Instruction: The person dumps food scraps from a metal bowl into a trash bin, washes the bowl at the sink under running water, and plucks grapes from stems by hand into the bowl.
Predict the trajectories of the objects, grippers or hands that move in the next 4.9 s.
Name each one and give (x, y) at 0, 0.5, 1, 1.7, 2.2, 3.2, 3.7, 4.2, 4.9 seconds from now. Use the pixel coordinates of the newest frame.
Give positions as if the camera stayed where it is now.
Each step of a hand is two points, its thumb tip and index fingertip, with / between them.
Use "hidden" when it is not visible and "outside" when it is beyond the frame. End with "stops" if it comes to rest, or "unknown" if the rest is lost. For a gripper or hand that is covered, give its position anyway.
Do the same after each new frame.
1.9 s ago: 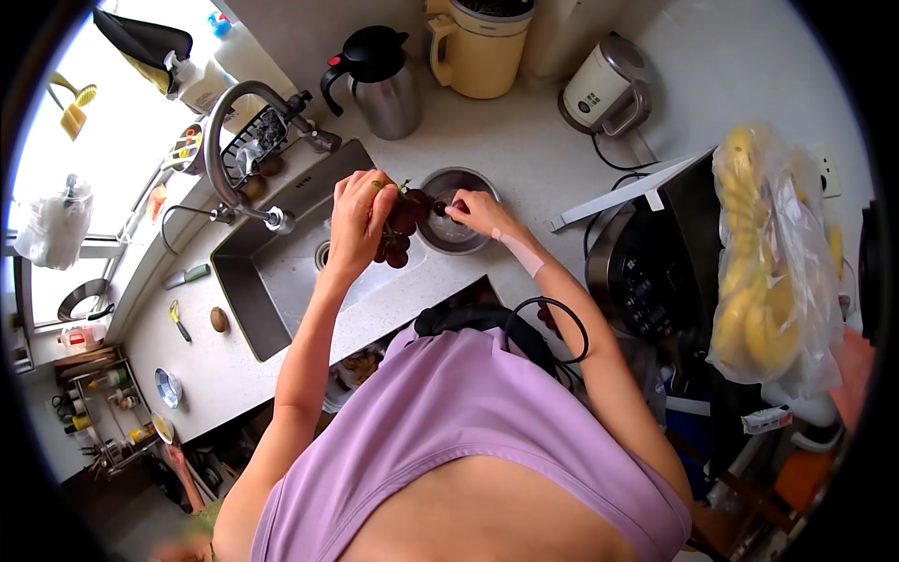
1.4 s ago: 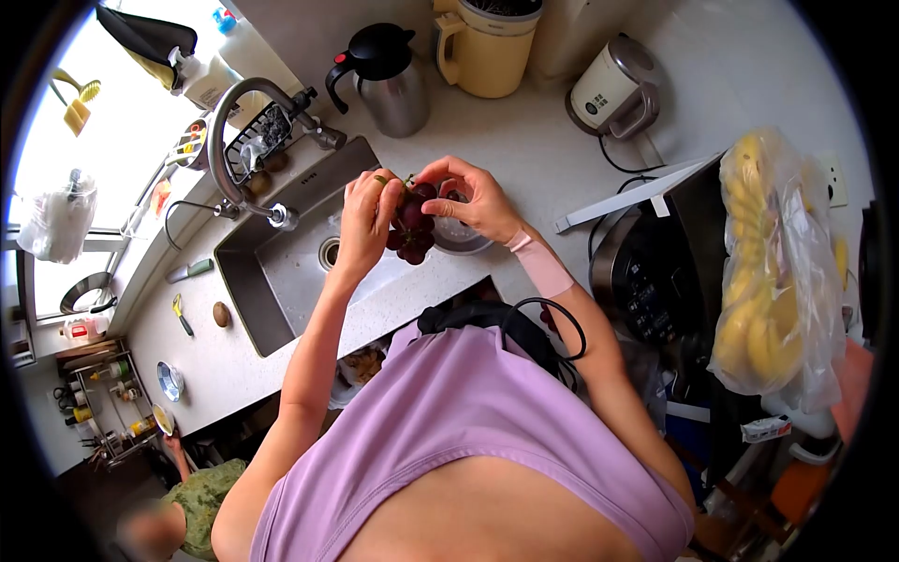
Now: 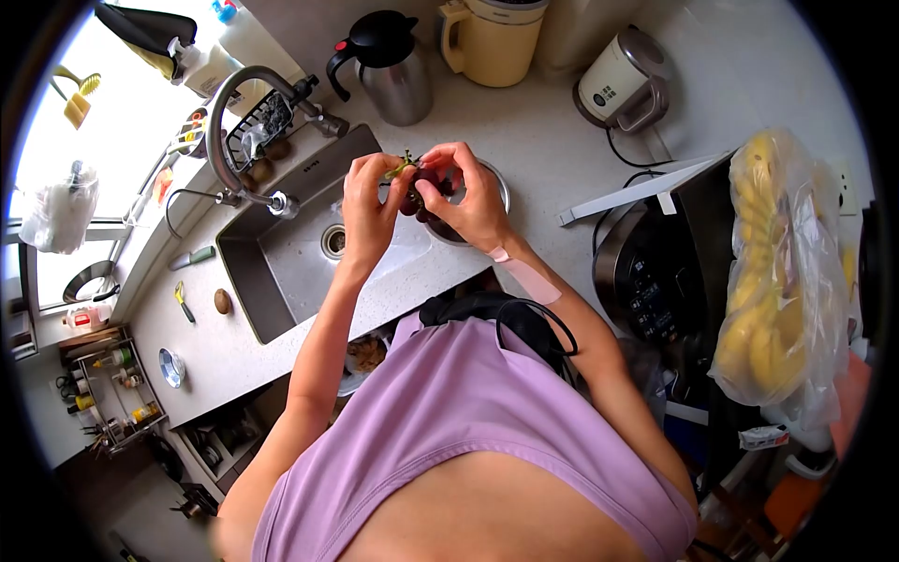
bunch of red grapes: (417, 191) (364, 192) (325, 215) (320, 221) (326, 228) (317, 233) (318, 244) (297, 248) (321, 242)
left hand: (405, 172)/(397, 166) (346, 173)/(346, 174) (290, 196)/(301, 197) (284, 208)/(295, 210) (292, 212)/(306, 211) (290, 222)/(302, 221) (274, 233)/(292, 228) (249, 231)/(267, 226) (273, 222)/(290, 218)
right hand: (418, 188)/(431, 161) (448, 209)/(455, 205) (352, 243)/(361, 204) (445, 213)/(445, 194) (333, 214)/(331, 201) (443, 201)/(455, 196) (331, 224)/(324, 217) (417, 204)/(417, 191) (325, 227)/(329, 222)

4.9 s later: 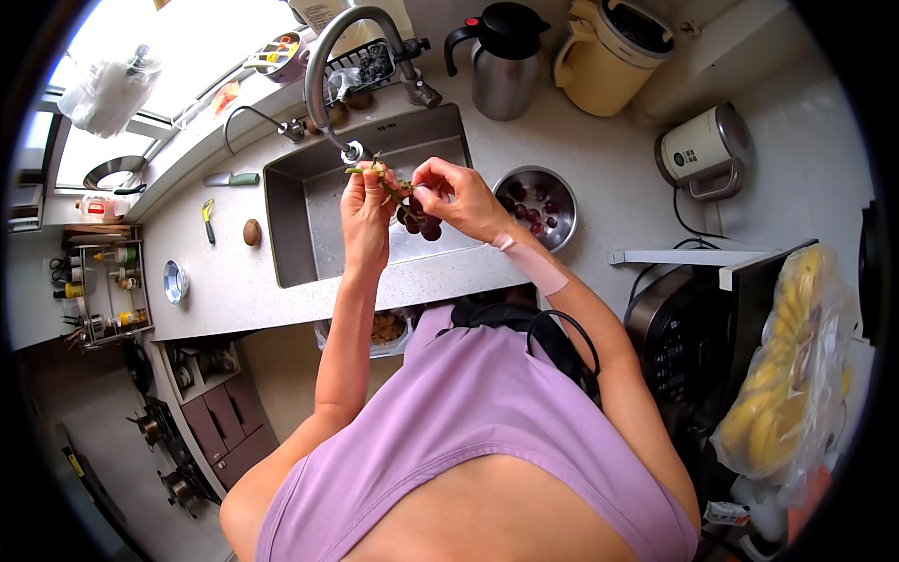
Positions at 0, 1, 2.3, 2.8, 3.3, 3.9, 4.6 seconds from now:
bunch of red grapes: (407, 207) (406, 202) (430, 200) (434, 205) (382, 215) (390, 214) (376, 209)
left hand: (363, 170)/(381, 171) (357, 164)/(377, 170) (381, 165)/(401, 174) (389, 168)/(406, 174) (336, 163)/(355, 171) (346, 158)/(364, 170) (321, 151)/(337, 163)
right hand: (418, 194)/(420, 190) (414, 183)/(411, 190) (439, 180)/(432, 183) (485, 164)/(477, 195) (473, 199)/(474, 190) (400, 198)/(399, 195) (514, 209)/(526, 202)

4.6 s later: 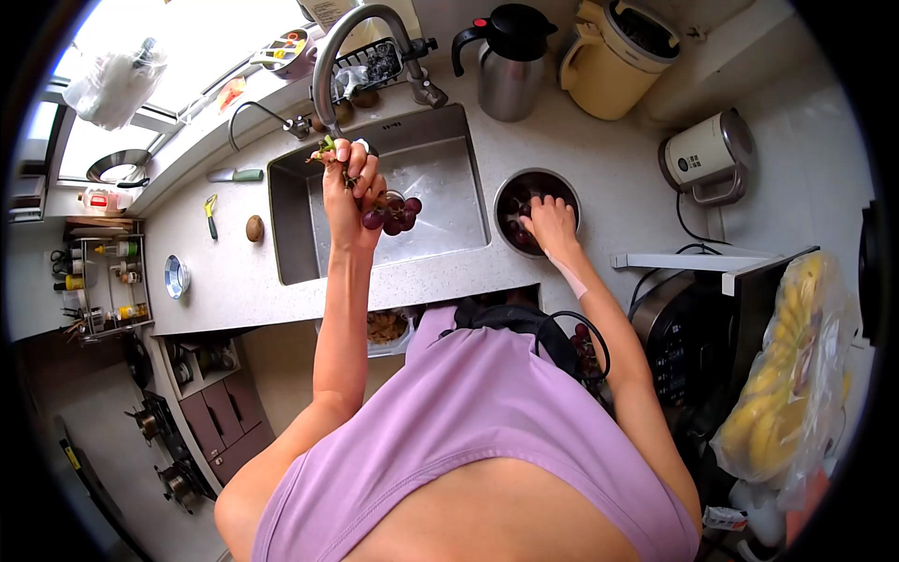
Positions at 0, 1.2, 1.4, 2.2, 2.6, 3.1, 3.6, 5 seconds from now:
bunch of red grapes: (382, 207) (399, 194) (391, 190) (381, 203) (403, 208) (392, 213) (387, 214) (398, 207)
left hand: (328, 147)/(345, 160) (337, 149)/(357, 148) (337, 154)/(354, 153) (303, 154)/(324, 157) (322, 146)/(340, 153) (310, 169)/(331, 174) (306, 168)/(319, 173) (327, 145)/(332, 154)
right hand: (519, 211)/(531, 204) (405, 214)/(409, 190) (408, 210)/(411, 191) (521, 207)/(529, 209) (420, 243)/(415, 203) (434, 193)/(441, 185) (400, 226)/(392, 198) (421, 195)/(402, 187)

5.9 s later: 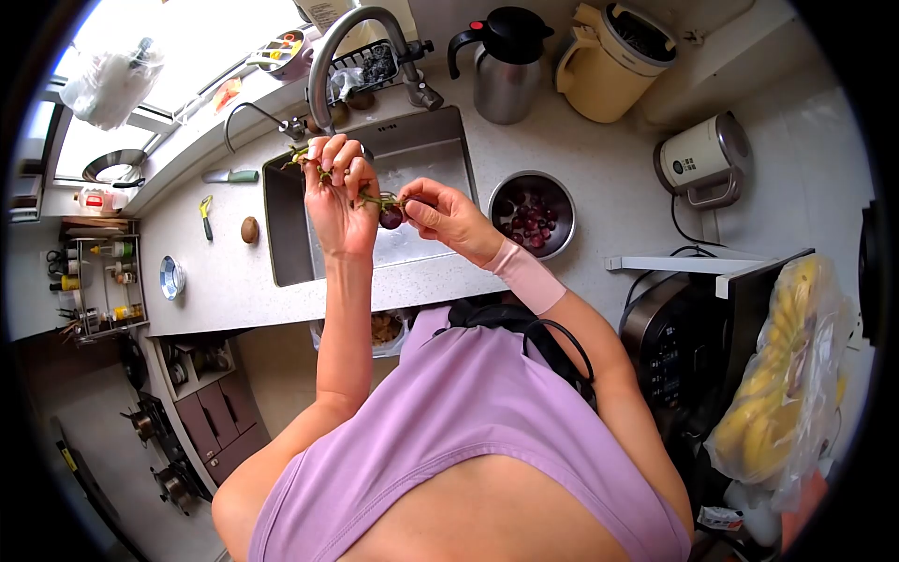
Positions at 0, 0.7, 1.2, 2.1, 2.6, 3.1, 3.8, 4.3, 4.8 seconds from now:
bunch of red grapes: (382, 205) (358, 201) (382, 191) (298, 334) hidden hidden hidden hidden hidden
bunch of red grapes: (582, 346) (582, 346) (582, 346) (582, 346) (582, 346) (582, 346) (582, 368) (589, 313) (502, 225)
left hand: (305, 146)/(311, 159) (283, 150)/(288, 164) (302, 137)/(310, 148) (277, 332)/(293, 332) (350, 327)/(347, 334) (417, 247)/(420, 231) (590, 371)/(590, 362) (599, 325)/(600, 317) (524, 185)/(523, 210)
right hand: (412, 198)/(398, 206) (477, 213)/(481, 241) (421, 224)/(420, 183) (520, 233)/(531, 215) (589, 244)/(597, 226) (597, 391)/(604, 382) (581, 391)/(602, 386) (598, 340)/(623, 322) (571, 193)/(557, 193)

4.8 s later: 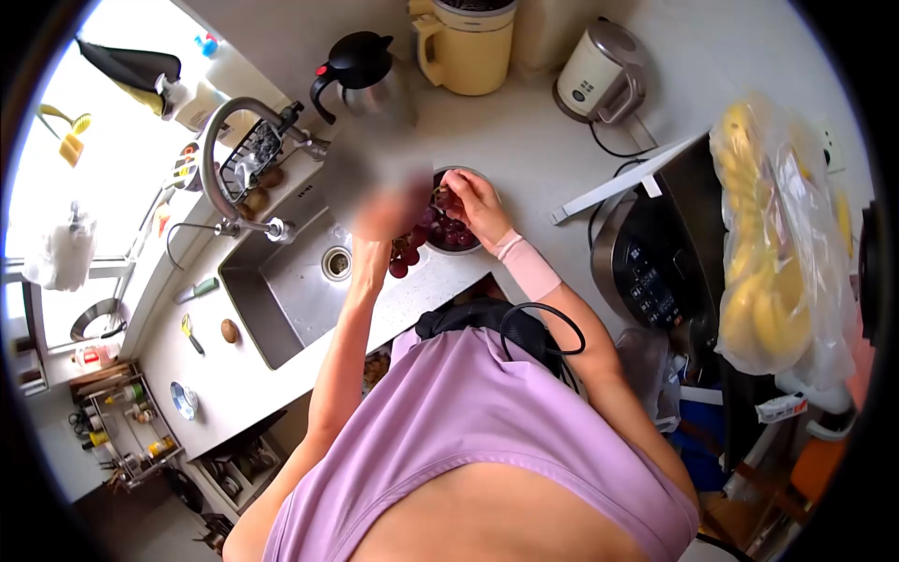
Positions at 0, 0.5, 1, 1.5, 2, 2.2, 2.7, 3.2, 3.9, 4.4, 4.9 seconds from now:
bunch of red grapes: (416, 235) (379, 226) (384, 221) (381, 224) (371, 224) (370, 229) (372, 226) (369, 226) (370, 232) (375, 231) (368, 219)
left hand: (397, 194)/(411, 215) (367, 197)/(370, 221) (368, 197)/(364, 220) (384, 206)/(377, 199) (362, 207)/(355, 203) (359, 213)/(355, 210) (365, 216)/(364, 211) (370, 216)/(366, 209) (368, 216)/(365, 211) (375, 220)/(375, 211) (376, 224)/(371, 210)
right hand: (453, 176)/(443, 182) (444, 180)/(459, 200) (406, 201)/(403, 182) (390, 202)/(392, 185) (417, 194)/(418, 209) (433, 209)/(437, 208) (386, 221)/(378, 201) (379, 214)/(374, 194) (424, 172)/(421, 192) (389, 223)/(376, 205) (391, 219)/(389, 199)

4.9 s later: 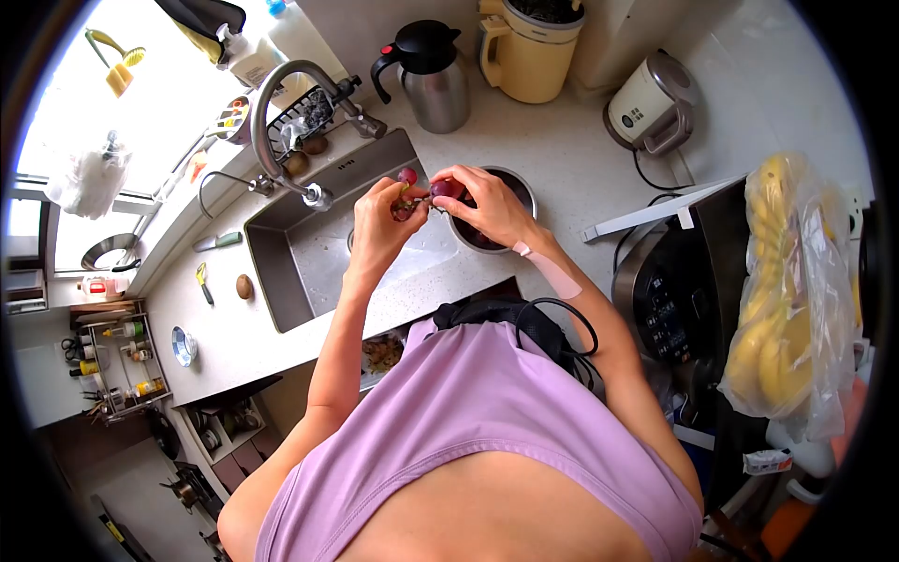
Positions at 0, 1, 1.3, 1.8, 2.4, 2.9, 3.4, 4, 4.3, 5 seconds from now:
bunch of red grapes: (413, 200) (421, 206) (408, 206) (418, 204) (419, 201) (427, 213) (433, 222) (409, 213) (424, 197) (433, 201)
left hand: (423, 205)/(421, 190) (424, 207)/(422, 197) (409, 199)/(406, 196) (431, 205)/(423, 200) (434, 196)/(429, 194) (424, 188)/(434, 203) (439, 195)/(437, 210) (372, 164)/(393, 182) (428, 195)/(406, 163) (431, 191)/(410, 174)
right hand: (440, 203)/(441, 184) (492, 172)/(500, 203) (484, 194)/(491, 194) (436, 202)/(429, 184) (472, 161)/(479, 173) (461, 184)/(454, 167) (445, 179)/(454, 185) (454, 211)/(461, 188) (426, 213)/(437, 176) (460, 175)/(457, 211)

